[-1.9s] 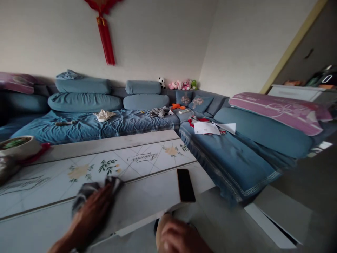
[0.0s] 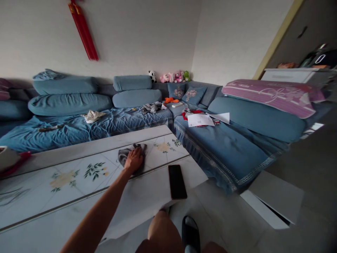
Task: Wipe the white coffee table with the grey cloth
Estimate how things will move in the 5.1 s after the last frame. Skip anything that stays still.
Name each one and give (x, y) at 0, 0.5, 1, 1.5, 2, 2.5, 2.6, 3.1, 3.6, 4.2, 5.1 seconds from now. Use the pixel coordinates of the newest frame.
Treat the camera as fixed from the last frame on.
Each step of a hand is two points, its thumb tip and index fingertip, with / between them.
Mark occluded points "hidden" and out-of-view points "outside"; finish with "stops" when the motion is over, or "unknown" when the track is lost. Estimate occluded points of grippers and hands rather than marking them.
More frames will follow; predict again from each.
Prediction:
grey cloth: (132, 157) (65, 201) (133, 168) (73, 198) (110, 202) (123, 189) (113, 201) (137, 182) (124, 165) (107, 175) (115, 183)
left hand: (141, 155)/(140, 149) (83, 196)/(82, 177) (141, 167)/(142, 159) (87, 188)/(87, 178) (120, 196)/(125, 182) (133, 187)/(135, 174) (124, 195)/(129, 181) (144, 180)/(147, 169) (134, 162)/(132, 155) (118, 169)/(117, 161) (125, 178)/(128, 168)

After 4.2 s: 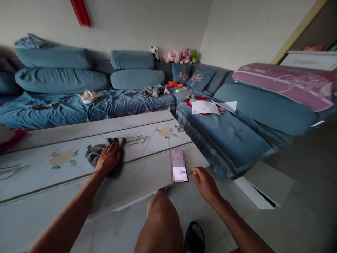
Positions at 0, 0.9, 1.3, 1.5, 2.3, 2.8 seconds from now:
grey cloth: (107, 156) (116, 164) (120, 158) (117, 170) (133, 161) (118, 156)
left hand: (119, 151)/(117, 143) (126, 160)/(129, 150) (130, 156)/(131, 147) (127, 166)/(132, 156) (142, 160)/(144, 150) (129, 152)/(129, 143)
right hand: (195, 172)/(191, 173) (189, 176)/(182, 170) (185, 178)/(179, 170) (188, 172)/(184, 164) (189, 171)/(185, 163) (191, 172)/(186, 165)

